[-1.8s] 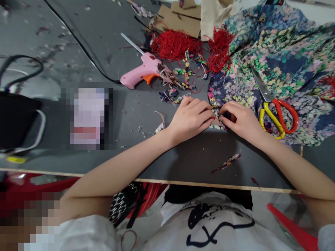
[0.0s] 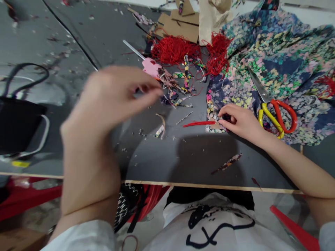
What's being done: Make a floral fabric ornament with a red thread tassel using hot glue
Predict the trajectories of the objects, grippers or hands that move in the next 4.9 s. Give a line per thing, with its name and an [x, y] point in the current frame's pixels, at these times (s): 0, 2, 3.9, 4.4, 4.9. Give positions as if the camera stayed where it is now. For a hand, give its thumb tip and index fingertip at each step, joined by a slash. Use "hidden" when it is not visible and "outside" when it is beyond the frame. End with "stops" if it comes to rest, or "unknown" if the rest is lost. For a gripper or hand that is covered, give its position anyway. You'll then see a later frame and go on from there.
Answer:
pink hot glue gun: [151, 68] [170, 90] hidden [186, 102] [186, 102]
left hand: [164, 94]/[161, 94] [180, 104]/[169, 101] unknown
right hand: [221, 120]/[219, 119] [221, 118]/[218, 119] [221, 120]/[212, 116] [221, 120]/[209, 113] [221, 119]/[211, 104]

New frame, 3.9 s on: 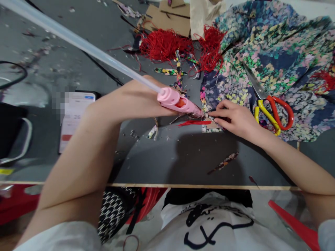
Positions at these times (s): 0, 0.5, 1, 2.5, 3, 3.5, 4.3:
pink hot glue gun: hidden [176, 101] [177, 101] [180, 101] [182, 102] [181, 102] [183, 103]
right hand: [216, 118]/[207, 115] [216, 118]/[204, 112] [216, 117]/[206, 102] stops

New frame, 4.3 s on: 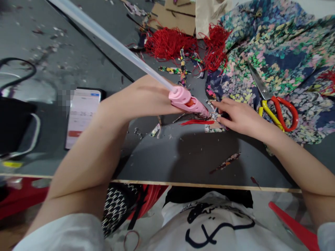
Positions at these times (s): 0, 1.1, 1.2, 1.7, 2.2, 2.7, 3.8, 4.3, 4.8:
left hand: [194, 107]/[179, 106] [191, 107]/[180, 106] [192, 107]/[177, 107] [195, 107]/[176, 108] [192, 107]/[174, 108] [189, 108]/[172, 109] [195, 115]/[172, 112] [190, 110]/[169, 106] [188, 107]/[167, 106]

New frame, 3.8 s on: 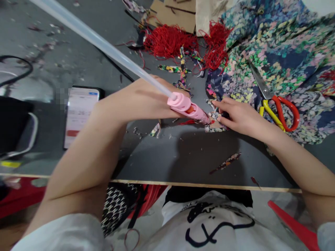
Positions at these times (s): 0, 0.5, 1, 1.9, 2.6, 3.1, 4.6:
pink hot glue gun: [187, 108] [185, 104] [186, 104] [185, 101] [191, 104] [191, 104] [186, 101]
floral fabric ornament with red tassel: [214, 123] [214, 124] [214, 123] [211, 113] [212, 116] [212, 115] [211, 113]
left hand: [195, 115]/[172, 112] [190, 109]/[169, 106] [188, 107]/[167, 106] [191, 106]/[170, 105] [192, 106]/[176, 106] [194, 106]/[175, 106] [191, 108]/[166, 104]
right hand: [219, 116]/[211, 104] [219, 117]/[211, 104] [219, 116]/[211, 103] [216, 107]/[210, 100] stops

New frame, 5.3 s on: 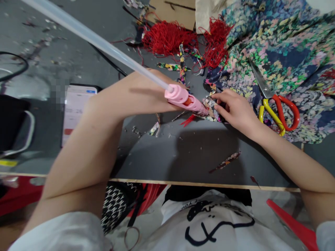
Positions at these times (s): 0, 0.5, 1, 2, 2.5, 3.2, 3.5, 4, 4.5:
pink hot glue gun: [184, 99] [183, 98] [183, 99] [182, 98] [182, 98] [181, 98] [182, 96] [182, 95] [179, 94]
left hand: [191, 106]/[169, 105] [192, 106]/[169, 104] [193, 107]/[172, 105] [193, 108]/[175, 105] [191, 110]/[178, 104] [191, 108]/[177, 104] [191, 104]/[174, 103] [188, 102]/[172, 99] [185, 104]/[173, 100]

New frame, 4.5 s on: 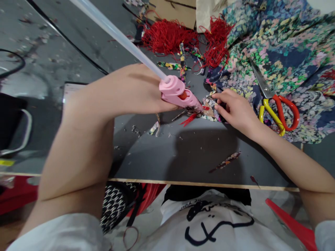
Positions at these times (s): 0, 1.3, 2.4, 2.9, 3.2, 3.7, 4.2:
pink hot glue gun: [179, 93] [179, 94] [176, 85] [179, 87] [182, 93] [187, 100] hidden
left hand: [186, 103]/[173, 100] [187, 99]/[172, 103] [185, 89]/[170, 95] [183, 91]/[175, 96] unknown

